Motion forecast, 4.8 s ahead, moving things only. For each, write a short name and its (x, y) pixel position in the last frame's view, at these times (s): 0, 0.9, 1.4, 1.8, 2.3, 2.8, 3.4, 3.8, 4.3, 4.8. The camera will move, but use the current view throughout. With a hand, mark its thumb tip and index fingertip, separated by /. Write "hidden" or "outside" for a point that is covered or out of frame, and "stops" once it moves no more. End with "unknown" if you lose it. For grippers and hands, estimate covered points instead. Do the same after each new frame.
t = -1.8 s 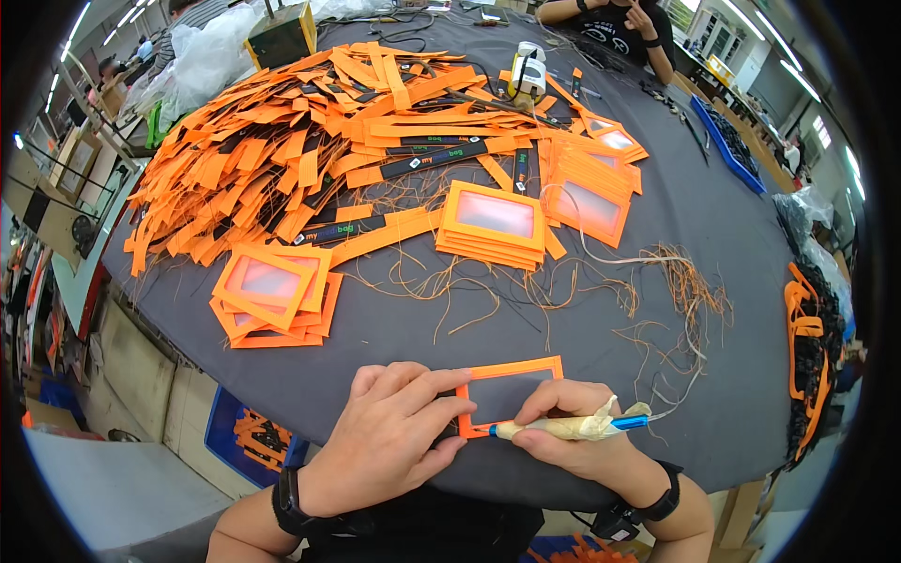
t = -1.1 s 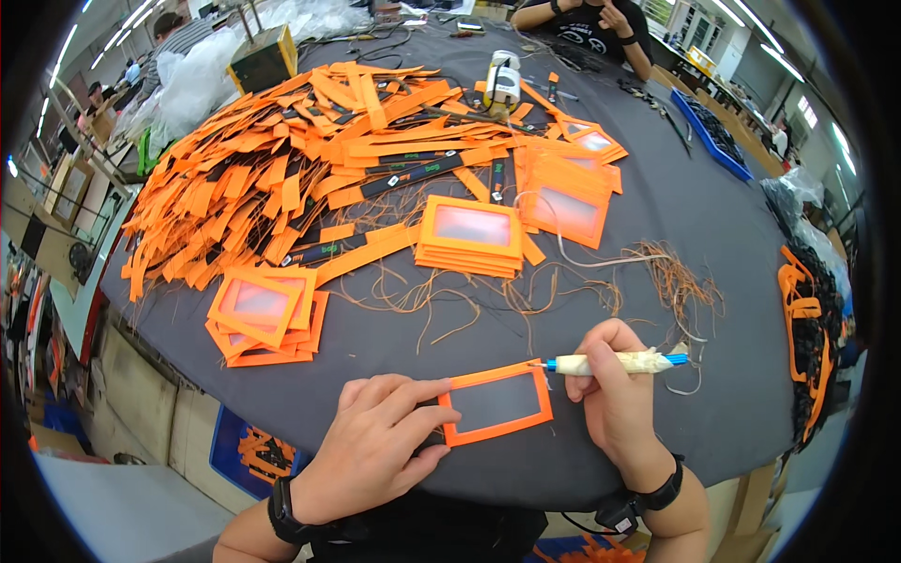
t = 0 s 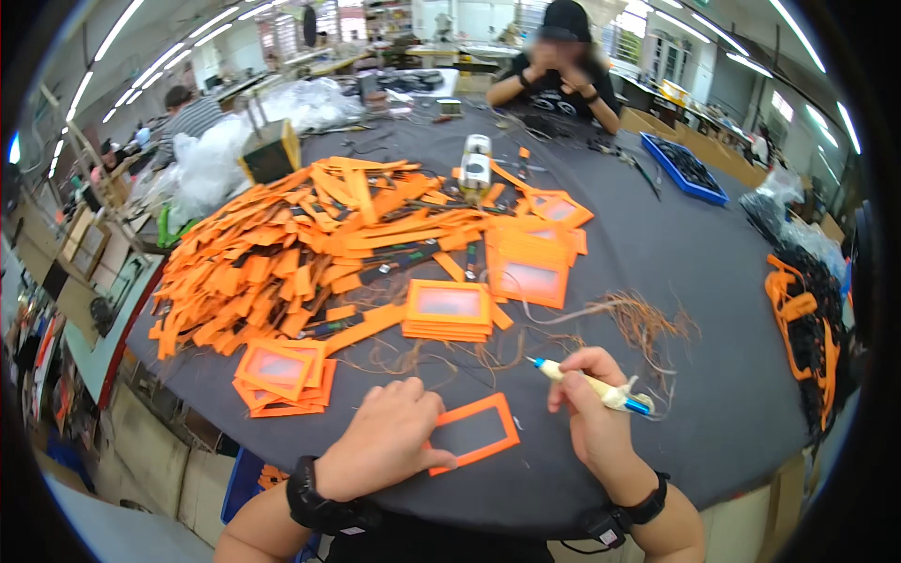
blue heat pen wrapped in tape: (591, 386) (599, 380) (626, 367) (613, 364) (603, 374) (626, 361) (626, 370) (625, 370) (626, 368) (580, 418)
orange card holder with clear window: (469, 434) (291, 353) stops
orange card holder with clear window: (449, 301) (458, 301) (478, 284) (450, 267) (522, 388) (518, 395) (521, 405) (520, 406) (522, 407) (505, 423)
left hand: (455, 458)/(435, 420) (436, 331)/(436, 281) (458, 318)/(466, 253) (463, 303)/(461, 276) (519, 405)/(538, 408) (512, 393)/(527, 381) (514, 405)/(530, 394) (515, 406)/(531, 395) (516, 406)/(533, 397) (529, 395)/(524, 390)
right hand: (571, 377)/(569, 370) (596, 362)/(575, 367) (621, 348)/(600, 346) (605, 345)/(585, 337) (559, 379)/(583, 344) (631, 345)/(599, 330) (597, 355)/(596, 358) (598, 354)/(597, 358) (604, 353)/(597, 351) (532, 404)/(552, 373)

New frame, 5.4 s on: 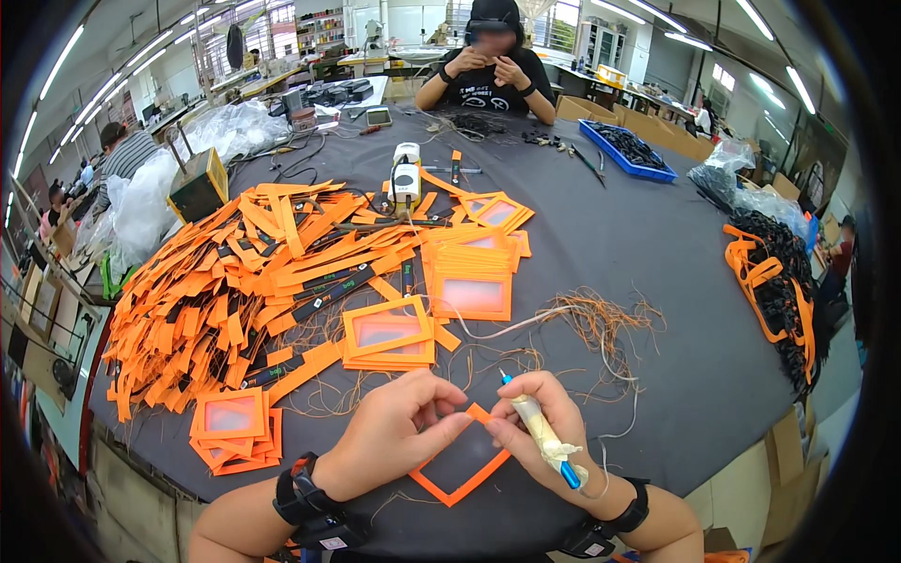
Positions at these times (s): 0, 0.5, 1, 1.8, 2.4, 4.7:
blue heat pen wrapped in tape: (542, 431) (537, 430) (568, 394) (563, 406) (552, 408) (550, 408)
orange card holder with clear window: (460, 455) (456, 462) (493, 429) (493, 389) stops
left hand: (458, 417)/(458, 400) (453, 406)/(439, 408) (464, 430)/(473, 437) (458, 413)/(476, 412) (455, 412)/(479, 413) unknown
right hand: (491, 423)/(505, 393) (487, 427)/(499, 398) (523, 380)/(534, 356) (518, 407)/(517, 394) (506, 410)/(510, 393) (504, 415)/(507, 396)

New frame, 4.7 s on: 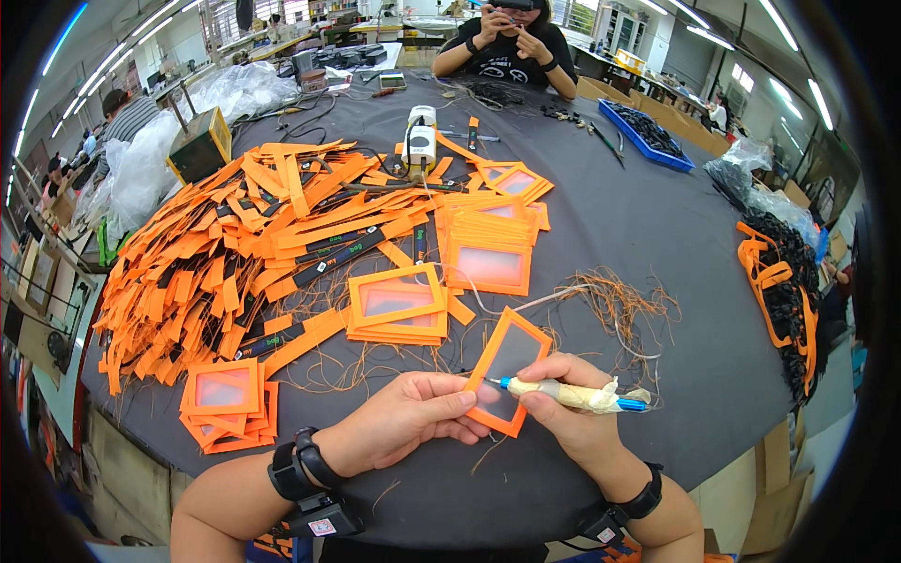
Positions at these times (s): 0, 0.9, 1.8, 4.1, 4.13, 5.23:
blue heat pen wrapped in tape: (570, 394) (622, 371) (564, 390) stops
orange card holder with clear window: (505, 372) (476, 348) (461, 378) stops
right hand: (521, 399)/(525, 378) (595, 352)/(571, 344) (517, 389)/(515, 392) stops

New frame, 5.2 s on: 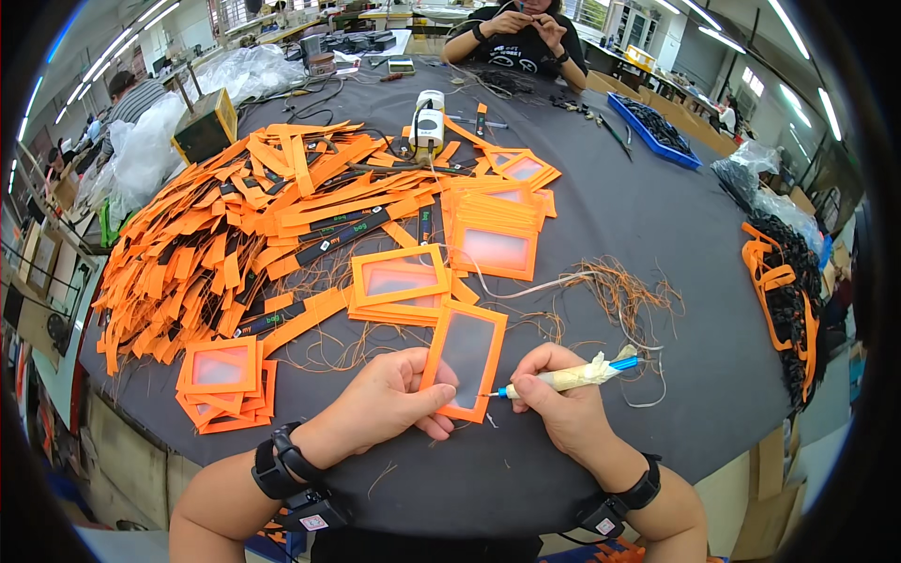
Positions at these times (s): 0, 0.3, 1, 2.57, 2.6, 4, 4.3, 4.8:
blue heat pen wrapped in tape: (566, 379) (567, 377) (566, 380) (596, 369) (596, 376) (535, 381) (529, 396) (527, 398)
orange card holder with clear window: (463, 360) (465, 360) (464, 360) (462, 355) (459, 353) (463, 437) stops
left hand: (457, 389)/(455, 387) (457, 390)/(455, 386) (457, 388)/(455, 387) (455, 387)/(453, 383) (454, 386)/(452, 382) (419, 403)/(413, 391) stops
right hand: (517, 380)/(519, 380) (521, 377)/(522, 378) (517, 383)/(520, 385) (553, 362)/(549, 354) (548, 364)/(547, 353) (482, 385)/(484, 384) (476, 391)/(480, 390) (473, 397)/(476, 393)

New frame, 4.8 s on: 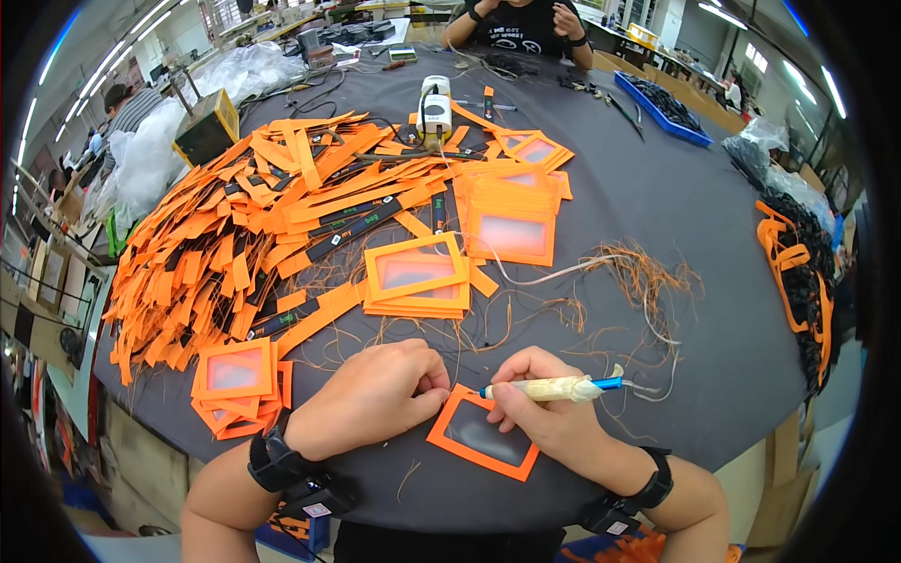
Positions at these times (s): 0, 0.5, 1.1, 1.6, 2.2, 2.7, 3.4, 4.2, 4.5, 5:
blue heat pen wrapped in tape: (550, 388) (548, 393) (544, 394) (543, 392) (630, 321) (677, 298) (683, 276) (612, 346) (599, 362) (581, 366)
orange card holder with clear window: (484, 432) (483, 432) (483, 432) (483, 432) (498, 438) (404, 398) (228, 371) stops
orange card holder with clear window: (415, 266) (415, 266) (415, 266) (415, 266) (415, 266) (415, 266) (414, 267) (433, 321) (446, 334) (458, 346)
left hand: (442, 397)/(435, 389) (447, 399)/(435, 391) (447, 397)/(438, 392) (449, 394)/(437, 391) (465, 468)/(497, 403) (363, 442)/(366, 372) (416, 299)/(395, 248) (426, 310)/(456, 298) (446, 326)/(470, 314) (463, 343)/(484, 329)
right hand: (495, 390)/(498, 386) (495, 395)/(495, 389) (486, 400)/(490, 391) (486, 398)/(491, 390) (610, 302)/(594, 308) (676, 270)/(661, 278) (677, 245)/(666, 258) (577, 330)/(563, 324) (551, 352)/(545, 352) (530, 361)/(526, 362)

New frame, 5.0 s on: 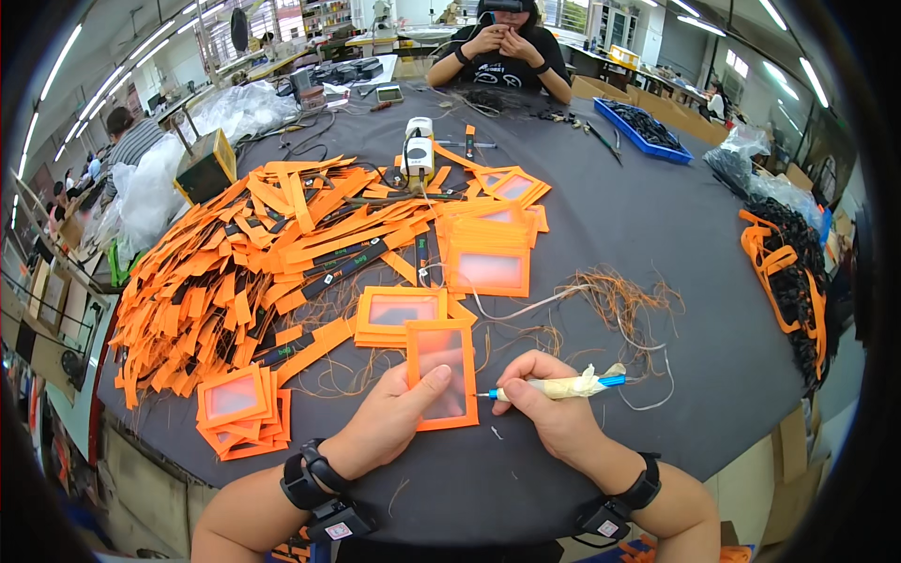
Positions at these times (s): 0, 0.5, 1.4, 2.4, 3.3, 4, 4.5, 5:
blue heat pen wrapped in tape: (556, 387) (554, 389) (555, 389) (554, 388) (565, 389) (581, 389) (593, 397) (576, 400)
orange card holder with clear window: (442, 373) (443, 374) (444, 373) (442, 373) (440, 370) (452, 379) (473, 431) (474, 434)
left hand: (445, 370)/(466, 358) (448, 372)/(469, 361) (447, 371)/(470, 360) (447, 368)/(469, 359) (435, 355)/(462, 351) (448, 364)/(475, 363) (482, 424)/(499, 392) (482, 425)/(501, 395)
right hand: (507, 384)/(505, 386) (504, 387)/(503, 388) (505, 388)/(503, 390) (507, 386)/(506, 387) (521, 380)/(516, 383) (544, 378)/(530, 372) (543, 380)/(534, 367) (525, 386)/(527, 378)

